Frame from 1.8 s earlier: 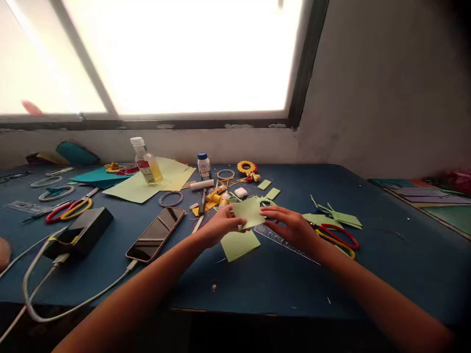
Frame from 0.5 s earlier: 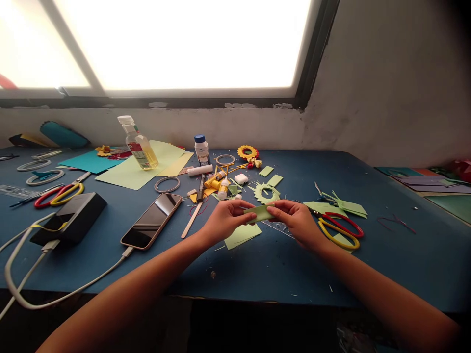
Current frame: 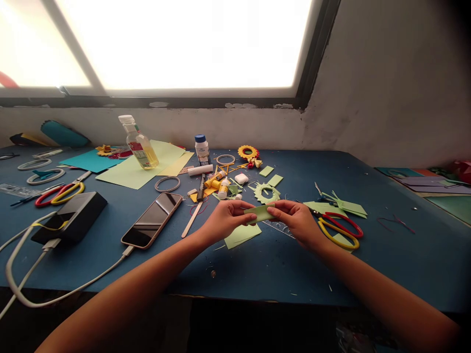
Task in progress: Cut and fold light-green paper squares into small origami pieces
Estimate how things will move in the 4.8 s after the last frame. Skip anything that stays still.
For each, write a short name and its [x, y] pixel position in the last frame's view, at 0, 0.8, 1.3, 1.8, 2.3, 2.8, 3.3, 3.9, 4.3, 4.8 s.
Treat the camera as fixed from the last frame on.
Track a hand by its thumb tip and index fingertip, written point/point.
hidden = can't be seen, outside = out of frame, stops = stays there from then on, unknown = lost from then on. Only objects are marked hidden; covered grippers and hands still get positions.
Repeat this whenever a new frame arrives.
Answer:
light-green paper piece: [260, 213] [260, 214] [256, 225] [252, 218] [260, 214] [281, 193] [260, 202] [267, 187] [280, 192] [262, 188]
left hand: [260, 218]/[258, 211] [260, 220]/[259, 213] [263, 236]/[261, 242] [261, 226]/[259, 233] [267, 227]/[266, 230] [257, 209]/[257, 207] [259, 209]/[257, 203] [261, 202]/[250, 185] [289, 204]/[280, 187] [271, 211]/[265, 180]
right hand: [268, 209]/[265, 207] [269, 210]/[264, 208] [262, 224]/[258, 221] [290, 195]/[299, 186] [263, 219]/[262, 226] [284, 198]/[282, 193] [275, 206]/[272, 199] [283, 200]/[298, 207] [286, 209]/[295, 219] [327, 224]/[330, 222]

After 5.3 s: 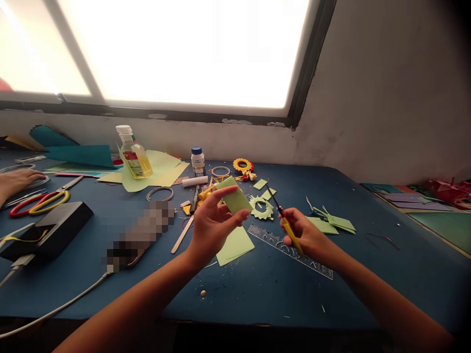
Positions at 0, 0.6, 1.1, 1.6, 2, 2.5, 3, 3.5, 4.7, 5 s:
light-green paper piece: [235, 197] [236, 200] [240, 204] [240, 204] [240, 204] [240, 204] [240, 204] [240, 205] [259, 258] [255, 235]
red and yellow handled scissors: [286, 224] [274, 243] [273, 246] [272, 247] [272, 246] [272, 247] [271, 245] [271, 247] [296, 227] [298, 225]
left hand: [249, 214]/[239, 188] [249, 220]/[241, 189] [253, 224]/[248, 193] [253, 224]/[247, 193] [253, 225]/[247, 193] [253, 225]/[247, 193] [253, 223]/[246, 193] [253, 223]/[245, 193] [265, 250]/[274, 254] [257, 230]/[263, 230]
right hand: [276, 241]/[278, 221] [284, 263]/[264, 252] [280, 261]/[263, 255] [282, 261]/[264, 257] [283, 263]/[264, 257] [281, 264]/[264, 257] [275, 257]/[267, 262] [259, 249]/[266, 263] [269, 234]/[275, 232] [271, 234]/[279, 231]

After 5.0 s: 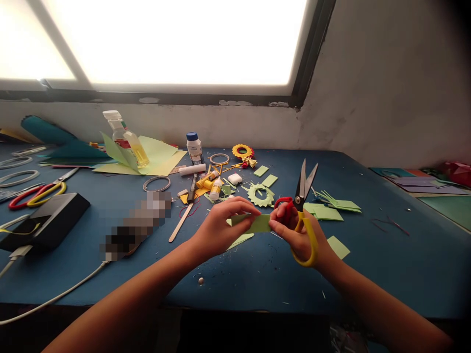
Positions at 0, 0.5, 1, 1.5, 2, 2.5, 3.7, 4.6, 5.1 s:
light-green paper piece: [252, 224] [255, 237] [251, 235] [273, 251] [279, 254] [281, 256] [271, 201] [226, 197] [222, 194]
red and yellow handled scissors: [300, 213] [299, 217] [299, 220] [301, 220] [299, 222] [296, 221] [321, 209] [275, 230] [267, 239]
left hand: [254, 218]/[260, 218] [264, 231]/[262, 231] [263, 229]/[263, 220] [272, 232]/[265, 235] [275, 235]/[266, 239] [277, 237]/[268, 239] [273, 242]/[274, 233] [250, 210]/[253, 191] [246, 204]/[245, 184]
right hand: [269, 222]/[279, 219] [269, 227]/[281, 223] [270, 228]/[283, 226] [271, 227]/[287, 226] [271, 233]/[285, 228] [271, 233]/[281, 228] [283, 207]/[297, 211] [267, 232]/[260, 239] [258, 240]/[253, 244]

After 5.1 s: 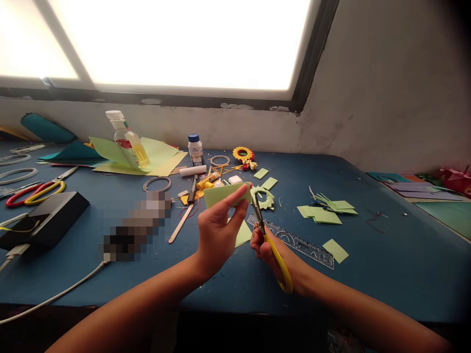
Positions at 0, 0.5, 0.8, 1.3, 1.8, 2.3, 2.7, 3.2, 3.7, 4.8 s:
right hand: [259, 241]/[254, 246] [263, 240]/[255, 250] [262, 240]/[254, 248] [259, 238]/[254, 248] [258, 238]/[251, 249] [257, 240]/[250, 250] [257, 240]/[250, 249] [260, 240]/[251, 250] [261, 242]/[255, 255] [254, 240]/[255, 258]

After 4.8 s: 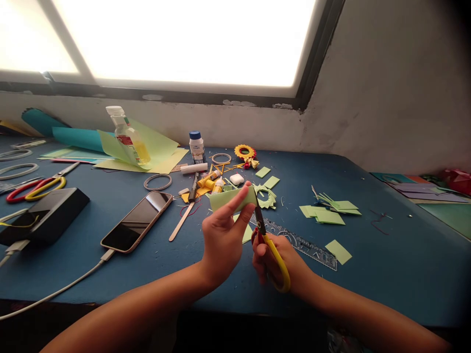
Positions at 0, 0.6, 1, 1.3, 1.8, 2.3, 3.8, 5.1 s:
light-green paper piece: [231, 199] [229, 199] [233, 200] [237, 203] [243, 207] [242, 206] [251, 220] [261, 233]
red and yellow handled scissors: [266, 240] [269, 238] [273, 239] [273, 239] [275, 236] [275, 233] [279, 207] [285, 208]
left hand: [254, 207]/[247, 185] [253, 207]/[245, 183] [257, 211]/[251, 187] [260, 214]/[257, 189] [262, 220]/[262, 195] [262, 219]/[261, 194] [261, 215]/[251, 213] [262, 215]/[251, 211]
right hand: [257, 240]/[257, 259] [269, 249]/[261, 251] [268, 246]/[258, 249] [267, 243]/[259, 250] [270, 239]/[261, 247] [271, 236]/[263, 245] [273, 211]/[274, 201] [263, 219]/[255, 214]

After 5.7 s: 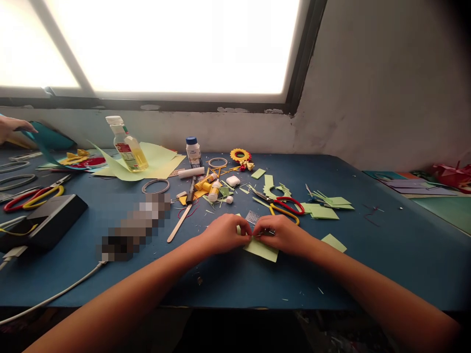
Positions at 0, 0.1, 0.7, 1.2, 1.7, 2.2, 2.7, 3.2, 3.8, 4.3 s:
light-green paper piece: [261, 249] [262, 247] [260, 252] [261, 252] [262, 248] [263, 230] [263, 225] [262, 229] stops
left hand: [248, 238]/[250, 239] [248, 238]/[252, 240] [248, 240]/[246, 244] [245, 245]/[250, 244] [242, 251]/[251, 242] [258, 251]/[257, 247] [259, 240]/[257, 241] [260, 252]/[266, 249] [259, 254]/[265, 249] [258, 243]/[266, 234]
right hand: [259, 235]/[254, 239] [258, 237]/[252, 240] [266, 244]/[256, 242] [266, 245]/[256, 244] [273, 241]/[273, 239] [271, 243]/[266, 249] [271, 237]/[265, 242] [272, 236]/[271, 240] [269, 234]/[272, 236] [272, 244]/[273, 243]

